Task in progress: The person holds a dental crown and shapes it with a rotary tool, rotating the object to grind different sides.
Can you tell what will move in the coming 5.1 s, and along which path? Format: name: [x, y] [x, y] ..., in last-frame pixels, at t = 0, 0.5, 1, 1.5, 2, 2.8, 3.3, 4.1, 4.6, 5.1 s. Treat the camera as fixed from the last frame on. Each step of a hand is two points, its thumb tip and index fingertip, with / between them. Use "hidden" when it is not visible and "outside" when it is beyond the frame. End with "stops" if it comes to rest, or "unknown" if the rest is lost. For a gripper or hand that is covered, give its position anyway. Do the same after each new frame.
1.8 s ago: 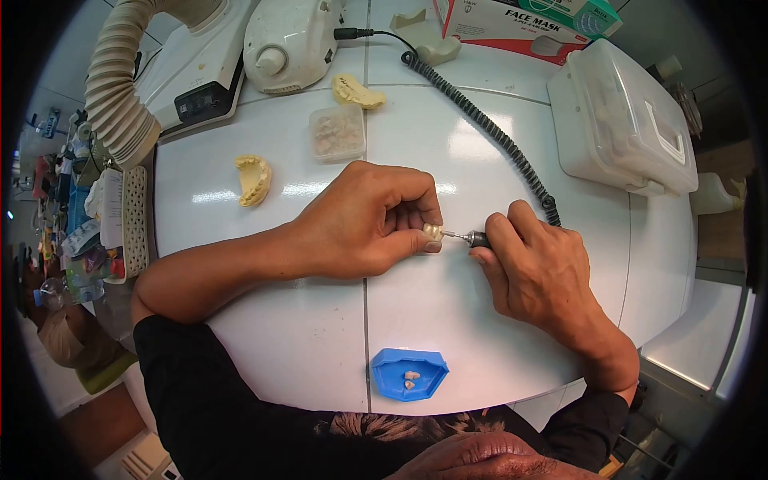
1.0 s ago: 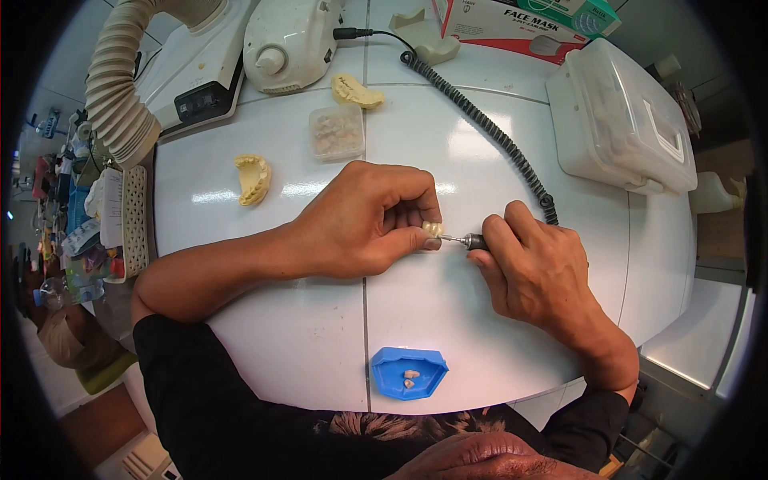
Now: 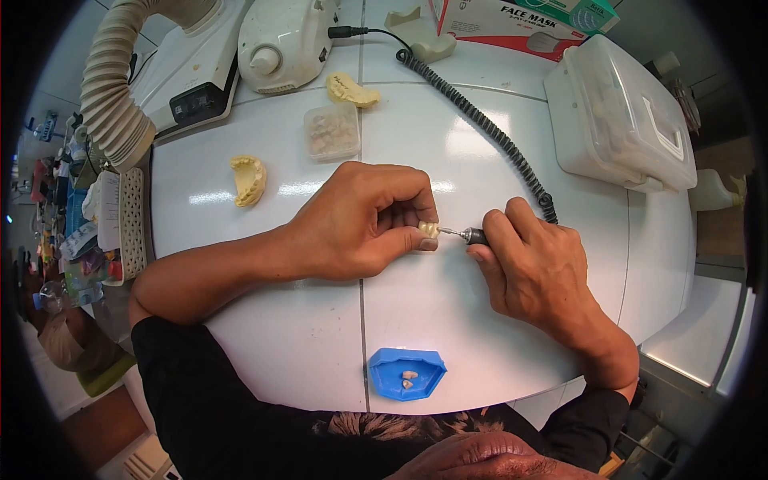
left hand: [425, 245]/[421, 229] [423, 243]/[421, 230] [424, 240]/[420, 225] [426, 234]/[426, 217] [422, 242]/[418, 230] [427, 247]/[398, 241] [425, 245]/[400, 239] [421, 243]/[401, 237] stops

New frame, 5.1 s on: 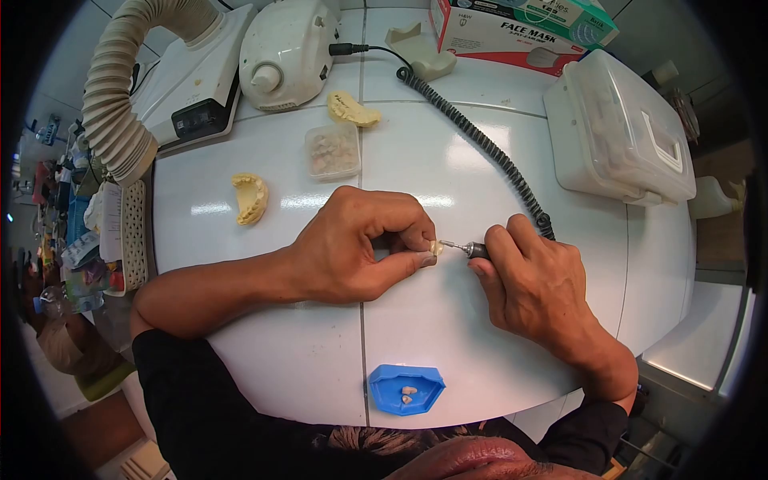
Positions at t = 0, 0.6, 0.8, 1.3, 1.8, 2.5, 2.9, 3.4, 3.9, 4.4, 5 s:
small ivory dental crown: [436, 247] [435, 244] [434, 242] [434, 242] [434, 242] [436, 245] [437, 239] [438, 226] [438, 225] [443, 232] [444, 244]
rotary handpiece with coiled cord: [478, 250] [476, 257] [477, 255] [477, 255] [478, 253] [476, 255] [486, 236] [487, 246] [489, 247] [494, 253] [485, 253]
left hand: [421, 264]/[405, 256] [420, 261]/[404, 255] [421, 261]/[406, 253] [422, 261]/[405, 253] [422, 261]/[404, 253] [421, 263]/[410, 253] [433, 256]/[436, 232] [429, 240]/[439, 220] [430, 232]/[445, 215] [440, 250]/[458, 220] [435, 262]/[452, 231]
right hand: [473, 267]/[500, 258] [472, 271]/[500, 261] [472, 270]/[501, 261] [471, 271]/[501, 261] [472, 269]/[501, 261] [471, 267]/[499, 260] [484, 251]/[507, 245] [487, 257]/[505, 249] [484, 261]/[509, 251] [484, 266]/[513, 258] [475, 265]/[505, 257]

